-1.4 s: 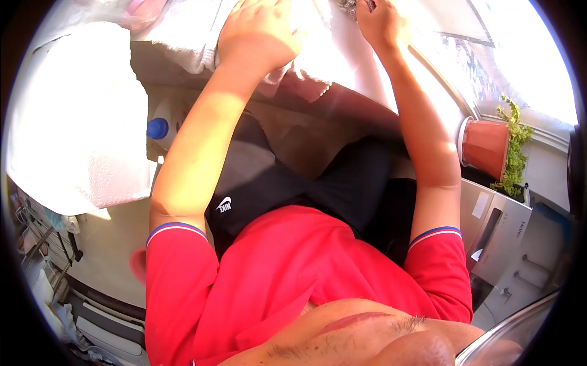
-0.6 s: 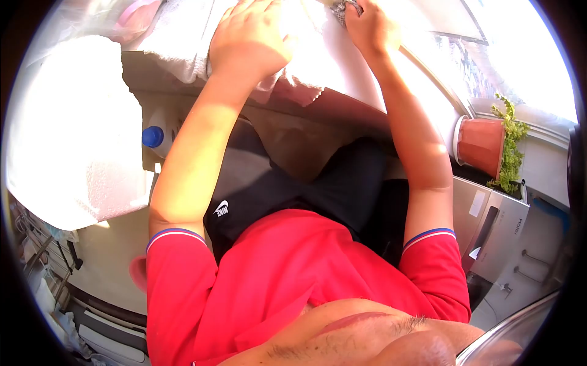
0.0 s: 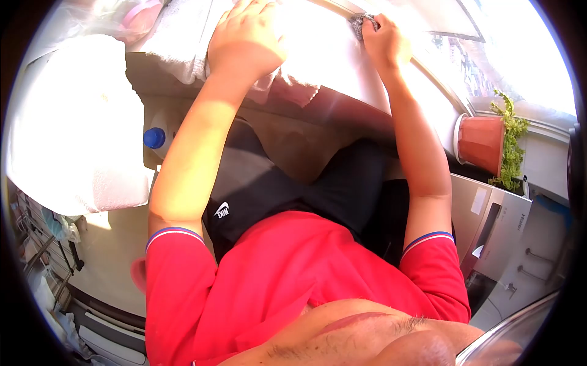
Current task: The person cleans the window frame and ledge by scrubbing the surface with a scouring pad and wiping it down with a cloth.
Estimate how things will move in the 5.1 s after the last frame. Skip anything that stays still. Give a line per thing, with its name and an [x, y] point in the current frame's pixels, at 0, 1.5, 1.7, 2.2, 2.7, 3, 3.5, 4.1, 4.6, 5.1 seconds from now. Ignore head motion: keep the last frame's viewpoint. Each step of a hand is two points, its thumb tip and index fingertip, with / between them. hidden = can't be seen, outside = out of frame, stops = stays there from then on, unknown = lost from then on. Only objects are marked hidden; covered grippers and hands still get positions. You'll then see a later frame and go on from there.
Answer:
silver mesh scouring pad: [360, 24] [413, 65] [383, 59] [362, 51] outside [304, 7] outside [298, 5] outside outside
left hand: [283, 29]/outside [395, 66]/[398, 54] [383, 53]/[388, 38] [364, 41]/[348, 45] outside outside outside outside outside outside
right hand: [360, 17]/[366, 21] [412, 78]/[417, 73] [385, 66]/[389, 62] [377, 68]/[379, 61] [388, 67]/[382, 66] [387, 65]/[382, 67] [383, 65]/[379, 65] stops

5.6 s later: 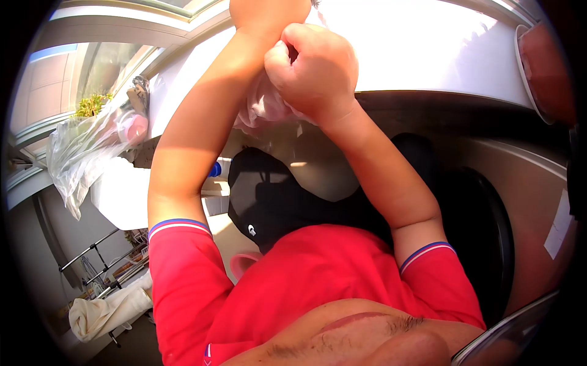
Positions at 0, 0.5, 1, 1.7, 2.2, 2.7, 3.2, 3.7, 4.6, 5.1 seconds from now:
silver mesh scouring pad: [316, 4] [277, 4] [283, 2] [292, 1] outside outside [470, 1] [465, 2] [485, 7] [469, 1]
pale pink cloth: [262, 102] [255, 92] [258, 94] [258, 77] [287, 86] stops
left hand: outside outside/[252, 1] outside outside outside/[327, 1] outside [334, 0]/[342, 2] [336, 3]/[345, 5] stops
right hand: [283, 50]/[295, 61] [283, 66]/[290, 68] [286, 80]/[290, 76] [280, 72]/[282, 68] [321, 43]/outside outside [470, 4]/[475, 5] [470, 6]/[474, 7] [482, 10]/[490, 20] outside/[478, 11]

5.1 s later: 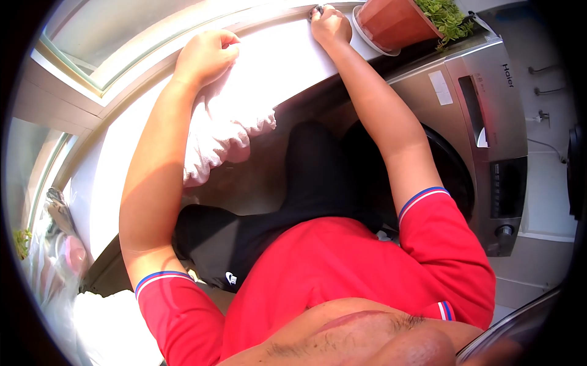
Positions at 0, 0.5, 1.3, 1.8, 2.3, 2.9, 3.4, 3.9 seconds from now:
silver mesh scouring pad: [316, 11] [317, 16] [318, 22] [316, 20] hidden hidden hidden [241, 78]
left hand: [234, 48]/[236, 47] [234, 48]/[235, 48] [237, 46]/[234, 48] [237, 47]/[235, 48] [237, 47]/[235, 48] [223, 22]/[226, 23] [183, 13]/[186, 13] [188, 15]/[188, 18]
right hand: [316, 10]/[323, 15] [322, 10]/[327, 12] [322, 9]/[324, 12] [323, 9]/[326, 12] [326, 6]/[331, 10] [268, 14]/[268, 14] [320, 11]/[319, 13] [259, 74]/[261, 67]

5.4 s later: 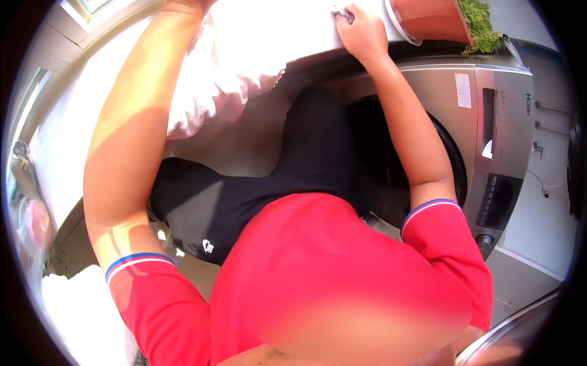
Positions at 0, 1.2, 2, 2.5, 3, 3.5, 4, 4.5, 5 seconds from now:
silver mesh scouring pad: [342, 14] [362, 24] [334, 11] [325, 17] [316, 23] [306, 30] [373, 28] [306, 13] outside
left hand: outside outside outside [252, 38]/[231, 28] [227, 64]/[223, 35] [210, 64]/[202, 38] [208, 64]/[199, 39] [208, 58]/[197, 35] [207, 10]/outside
right hand: [338, 15]/[341, 13] [308, 33]/[333, 11] [310, 20]/outside [314, 15]/outside [316, 22]/[324, 12] [305, 37]/[319, 21] [342, 31]/[372, 27] [297, 17]/[312, 10] [267, 4]/outside

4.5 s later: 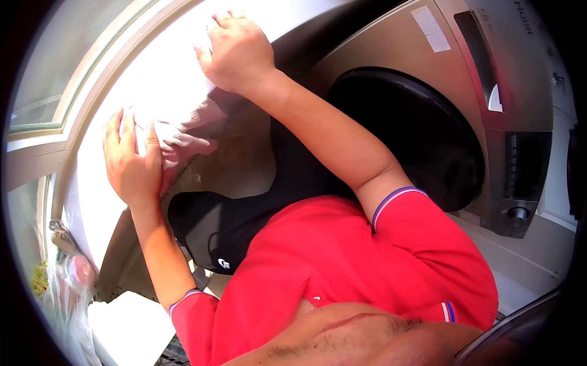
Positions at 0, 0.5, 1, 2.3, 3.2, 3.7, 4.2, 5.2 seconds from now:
silver mesh scouring pad: [210, 35] [158, 46] [175, 35] [198, 56] [224, 46] [206, 51] stops
pale pink cloth: [176, 128] [160, 140] [190, 110] stops
left hand: [143, 125]/[128, 111] [127, 87]/[114, 73] [169, 51]/[168, 25] [195, 48]/[185, 49] [227, 43]/[215, 39] [217, 41]/[204, 43] [218, 38]/[203, 47] [217, 43]/[196, 56]
right hand: [201, 46]/[216, 27] [162, 57]/[160, 40] [177, 92]/[178, 89] [153, 136]/[157, 133] [161, 125]/[159, 124] [159, 128]/[159, 129] [228, 86]/[224, 83] unknown

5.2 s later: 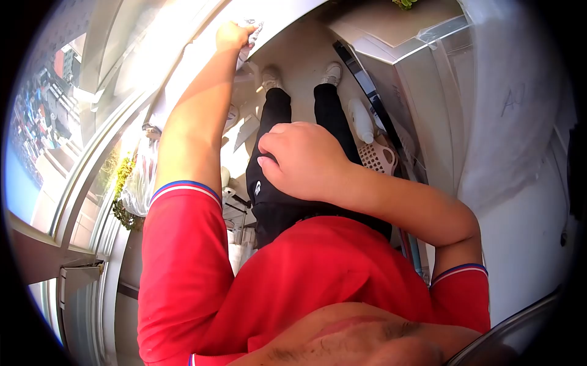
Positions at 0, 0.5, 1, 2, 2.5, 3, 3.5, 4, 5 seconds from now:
silver mesh scouring pad: [251, 30] [259, 14] [261, 8] [255, 15] [260, 26] [246, 16] [244, 17] [249, 18] hidden
left hand: [258, 26]/[244, 33] [264, 12]/[251, 21] outside/[255, 8] [258, 16]/[252, 24] [258, 17]/[253, 20] [248, 22]/[238, 18] [252, 17]/[237, 20] [260, 18]/[245, 22] [261, 14]/[250, 18]
right hand: [266, 160]/[271, 155] [274, 152]/[274, 150] [270, 152]/[270, 149] [268, 149]/[266, 148] [271, 144]/[267, 143] [267, 144]/[267, 143] [270, 145]/[270, 143] [275, 151]/[266, 148] [274, 158]/[271, 158]

